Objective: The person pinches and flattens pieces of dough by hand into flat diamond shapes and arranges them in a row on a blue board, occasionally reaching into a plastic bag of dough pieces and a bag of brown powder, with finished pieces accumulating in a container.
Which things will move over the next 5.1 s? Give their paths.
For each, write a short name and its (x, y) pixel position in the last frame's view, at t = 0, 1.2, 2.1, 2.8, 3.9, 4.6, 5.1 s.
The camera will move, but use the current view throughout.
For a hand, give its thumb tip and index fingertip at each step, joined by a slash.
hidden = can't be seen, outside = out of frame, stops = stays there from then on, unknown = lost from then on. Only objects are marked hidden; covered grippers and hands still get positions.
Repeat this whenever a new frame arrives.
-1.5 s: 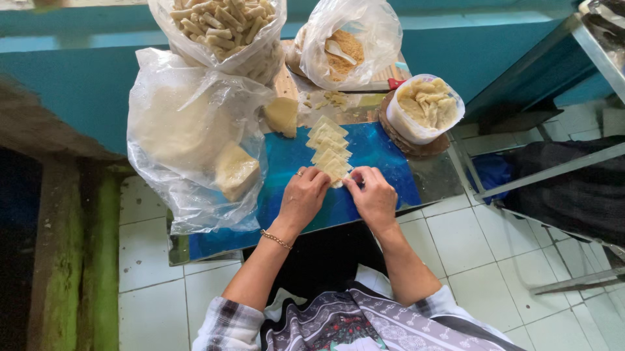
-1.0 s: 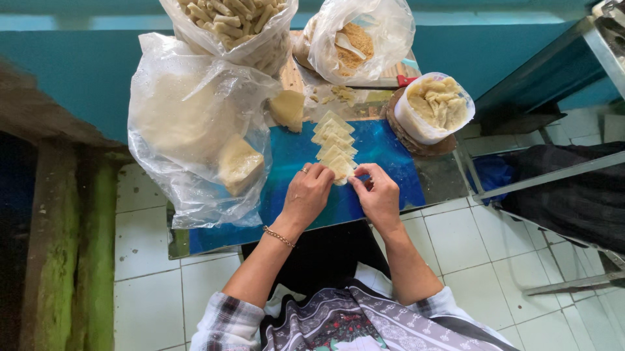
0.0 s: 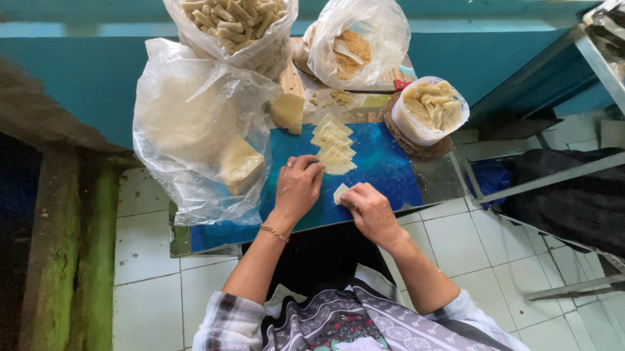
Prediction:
white plastic spoon: (346, 52) (346, 52) (346, 52) (346, 52) (346, 52) (356, 51) (362, 50)
triangular dough wrapper: (341, 194) (344, 199) (349, 203) (346, 202) hidden hidden hidden
left hand: (321, 173)/(322, 169) (339, 201)/(334, 201) (345, 208)/(344, 208) (343, 205)/(340, 206) (325, 168)/(317, 166) (330, 171)/(324, 170) (329, 166)/(324, 165)
right hand: (347, 204)/(342, 199) (346, 207)/(348, 202) (436, 141)/(437, 135) (350, 212)/(352, 203) (345, 17)/(346, 11) (347, 52)/(342, 48) (376, 49)/(373, 51)

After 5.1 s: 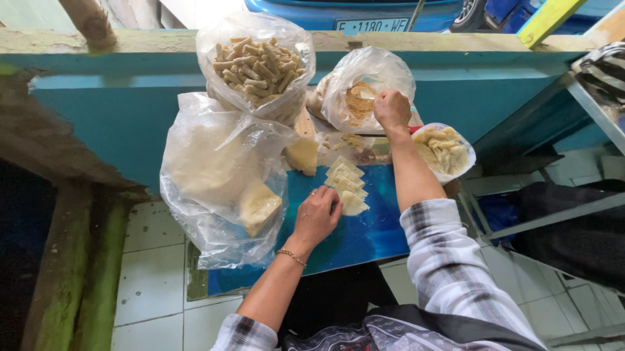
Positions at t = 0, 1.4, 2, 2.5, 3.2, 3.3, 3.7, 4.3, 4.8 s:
white plastic spoon: (368, 96) (356, 224) (367, 190) (355, 112) stops
triangular dough wrapper: (353, 205) (346, 229) (347, 231) (345, 231) (339, 228) (338, 228) (339, 228) stops
left hand: (339, 204)/(334, 203) (335, 239)/(340, 227) (338, 245)/(336, 230) (333, 240)/(330, 232) (327, 236)/(317, 231) (327, 236)/(321, 234) (331, 233)/(327, 232) (336, 244)/(337, 238) (336, 238)/(336, 235)
right hand: (381, 94)/(378, 96) (372, 224)/(367, 218) (385, 195)/(380, 198) (362, 104)/(375, 81) (352, 230)/(359, 223) (352, 230)/(357, 226) (348, 234)/(352, 226) (345, 248)/(347, 228) (348, 240)/(348, 235)

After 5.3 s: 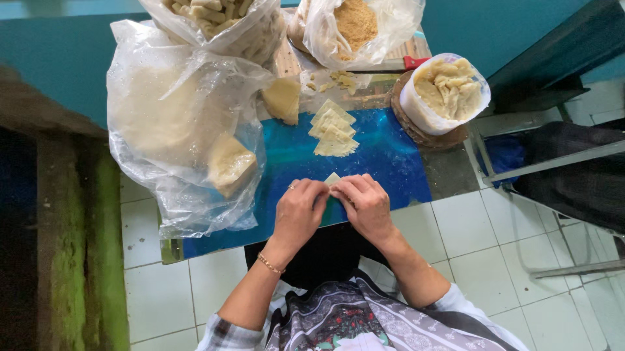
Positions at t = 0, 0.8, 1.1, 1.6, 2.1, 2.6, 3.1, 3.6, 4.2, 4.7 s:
white plastic spoon: (341, 41) (341, 41) (341, 41) (341, 41) (341, 41) (341, 41) (341, 41) hidden hidden (344, 120)
triangular dough wrapper: (332, 182) (335, 183) (340, 184) (338, 177) outside hidden hidden hidden hidden hidden
left hand: (325, 193)/(324, 191) (333, 190)/(331, 190) (333, 186)/(330, 186) (329, 181)/(333, 175) (323, 173)/(326, 164) (333, 158)/(333, 145) (312, 147)/(309, 148) (321, 157)/(318, 156) (317, 149)/(315, 149) (316, 140)/(319, 130)
right hand: (336, 194)/(337, 189) (345, 189)/(338, 181) (361, 184)/(343, 176) (348, 182)/(342, 171) outside (404, 113)/(404, 99) (340, 26)/(341, 24) (344, 22)/(348, 18) (380, 7)/(374, 7) (356, 112)/(355, 109)

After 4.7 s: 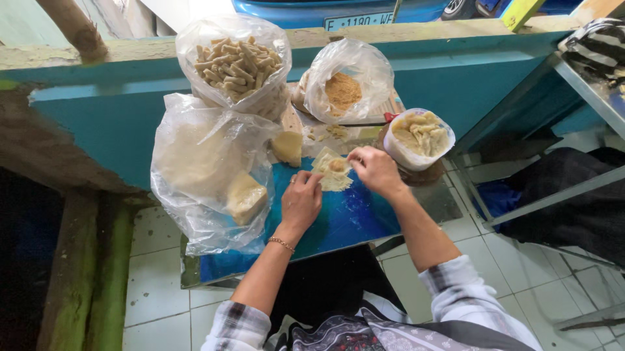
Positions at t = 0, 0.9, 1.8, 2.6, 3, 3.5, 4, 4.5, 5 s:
white plastic spoon: (341, 165) (345, 136) (347, 100) stops
triangular dough wrapper: (335, 181) (335, 181) (335, 183) (332, 178) (336, 187) (339, 213) stops
left hand: (319, 186)/(321, 177) (315, 192)/(315, 190) (324, 190)/(319, 189) (331, 187)/(326, 188) (322, 181)/(324, 173) (338, 222)/(336, 221) (341, 233)/(340, 232) (342, 229)/(340, 226) (342, 232)/(339, 218)
right hand: (352, 161)/(351, 159) (363, 140)/(360, 136) (350, 184)/(354, 182) (336, 194)/(333, 182) (347, 195)/(341, 192) (342, 220)/(344, 217) (346, 226)/(348, 224) stops

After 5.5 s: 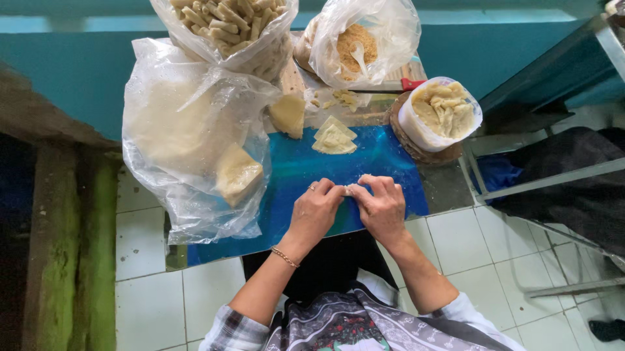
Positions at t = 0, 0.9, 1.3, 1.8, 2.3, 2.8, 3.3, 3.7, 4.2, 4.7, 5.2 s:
white plastic spoon: (359, 57) (365, 60) (367, 54) (369, 45) (345, 126) (346, 131) (373, 55) (360, 39) stops
left hand: (340, 199)/(341, 193) (324, 143)/(322, 137) (322, 148)/(320, 146) (320, 146)/(318, 145) (317, 137)/(321, 131) (322, 148)/(329, 139) (315, 141)/(310, 143) (321, 144)/(313, 141) (327, 141)/(320, 137) (328, 147)/(326, 146) (328, 149)/(328, 143)
right hand: (356, 197)/(350, 188) (360, 52)/(377, 46) (361, 46)/(361, 43) (384, 39)/(377, 41) (366, 121)/(364, 121) (362, 128)/(357, 123) (388, 53)/(386, 58) (354, 116)/(360, 115) (342, 139)/(349, 133) (335, 154)/(337, 138) (336, 152)/(337, 135)

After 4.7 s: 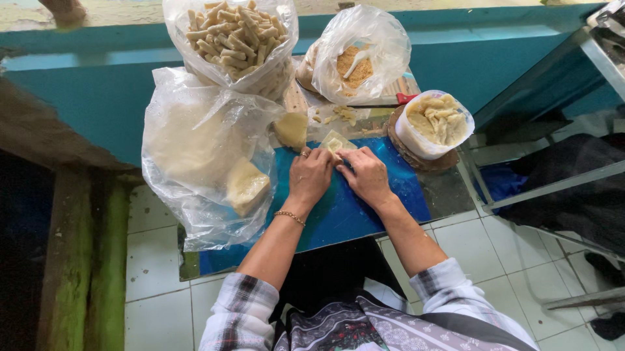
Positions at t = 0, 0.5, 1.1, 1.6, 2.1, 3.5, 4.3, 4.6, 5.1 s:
triangular dough wrapper: (336, 154) (337, 155) (333, 148) (349, 190) (351, 193) (353, 201) stops
left hand: (331, 161)/(329, 161) (331, 163)/(331, 158) (315, 156)/(322, 148) (317, 164)/(323, 160) (340, 198)/(338, 199) (345, 206)/(342, 207) (348, 209)/(349, 210) stops
right hand: (338, 168)/(339, 153) (339, 166)/(339, 150) (338, 155)/(337, 153) (351, 195)/(350, 191) (349, 205)/(348, 200) (352, 211)/(356, 206) (385, 180)/(379, 178) (432, 152)/(437, 145) (378, 192)/(359, 186)

